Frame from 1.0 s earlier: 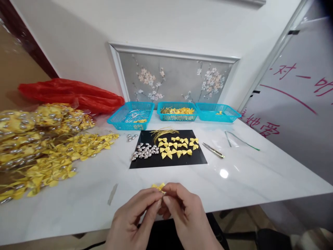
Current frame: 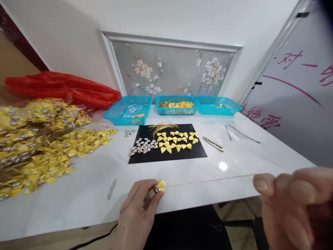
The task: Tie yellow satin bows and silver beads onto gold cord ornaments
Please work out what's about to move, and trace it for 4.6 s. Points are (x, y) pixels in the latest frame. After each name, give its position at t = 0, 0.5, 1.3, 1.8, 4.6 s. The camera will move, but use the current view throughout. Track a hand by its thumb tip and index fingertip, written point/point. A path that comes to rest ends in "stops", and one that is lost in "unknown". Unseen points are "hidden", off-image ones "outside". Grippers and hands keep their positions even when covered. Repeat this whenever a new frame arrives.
yellow satin bow with silver beads: (160, 186) (161, 186) (166, 187) (144, 168) (157, 203)
needle with thin thread: hidden hidden hidden (200, 179) (170, 231)
left hand: (157, 189)/(158, 186) (158, 189)/(159, 181) (163, 197)/(167, 187) (144, 173)/(141, 168) (156, 207)/(154, 199)

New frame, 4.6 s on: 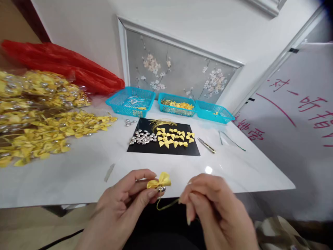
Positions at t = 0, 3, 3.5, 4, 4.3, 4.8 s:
yellow satin bow with silver beads: (159, 183) (166, 191) (163, 193) (164, 193) (162, 186) (162, 195)
right hand: (196, 193)/(187, 195) (178, 192)/(164, 193) (175, 191)/(161, 195) (168, 192)/(167, 196) (174, 186)/(167, 175) (162, 179)/(164, 186)

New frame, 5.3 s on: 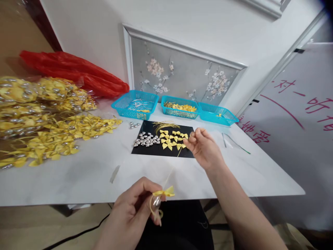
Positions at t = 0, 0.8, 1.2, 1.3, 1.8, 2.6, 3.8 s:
yellow satin bow with silver beads: (163, 194) (161, 192) (164, 195) (161, 192) (162, 188) (159, 184) (157, 177)
needle with thin thread: (179, 154) (191, 153) (177, 183) (177, 193) hidden hidden hidden
left hand: (159, 190)/(161, 201) (159, 190)/(156, 203) (159, 196)/(161, 202) (157, 197)/(157, 202) (153, 194)/(156, 198) (156, 186)/(158, 191) (157, 179)/(156, 184)
right hand: (193, 126)/(198, 134) (216, 124)/(218, 128) (182, 178)/(173, 180) (177, 194)/(176, 192) (180, 198)/(169, 198) (161, 203)/(158, 192) (168, 202)/(158, 202)

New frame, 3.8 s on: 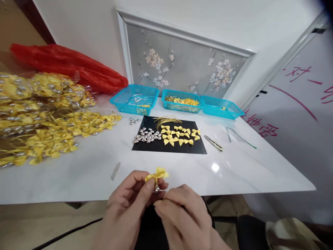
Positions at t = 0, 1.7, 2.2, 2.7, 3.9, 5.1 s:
yellow satin bow with silver beads: (157, 176) hidden (163, 200) (159, 200) (162, 202) (171, 165)
needle with thin thread: hidden (200, 158) hidden hidden (174, 205) hidden
right hand: (169, 202)/(158, 203) (228, 127)/(224, 129) (171, 195)/(168, 193) (165, 193)/(172, 210) (171, 188)/(168, 196) (250, 143)/(249, 132)

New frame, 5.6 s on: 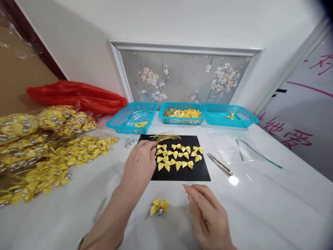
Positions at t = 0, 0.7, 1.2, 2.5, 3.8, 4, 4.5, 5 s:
gold cord piece: hidden hidden (158, 109) (170, 248) outside outside outside outside
left hand: (156, 146)/(158, 144) (166, 130)/(164, 126) (166, 116)/(164, 113) outside outside outside outside outside/(160, 235)

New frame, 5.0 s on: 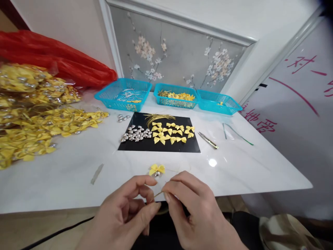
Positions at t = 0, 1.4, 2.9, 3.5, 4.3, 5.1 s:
yellow satin bow with silver beads: (157, 169) (157, 169) (157, 169) (157, 169) (161, 174) (169, 179)
gold cord piece: (158, 195) (159, 204) (161, 204) (161, 207) (168, 197) (174, 201)
left hand: (162, 197)/(157, 185) (149, 198)/(157, 209) (155, 193)/(158, 209) (146, 172)/(149, 170) (155, 166)/(156, 173) (159, 175)/(168, 175)
right hand: (171, 193)/(160, 202) (171, 195)/(160, 204) (168, 192)/(158, 201) (173, 187)/(165, 195) (175, 178)/(169, 186) (185, 185)/(173, 187)

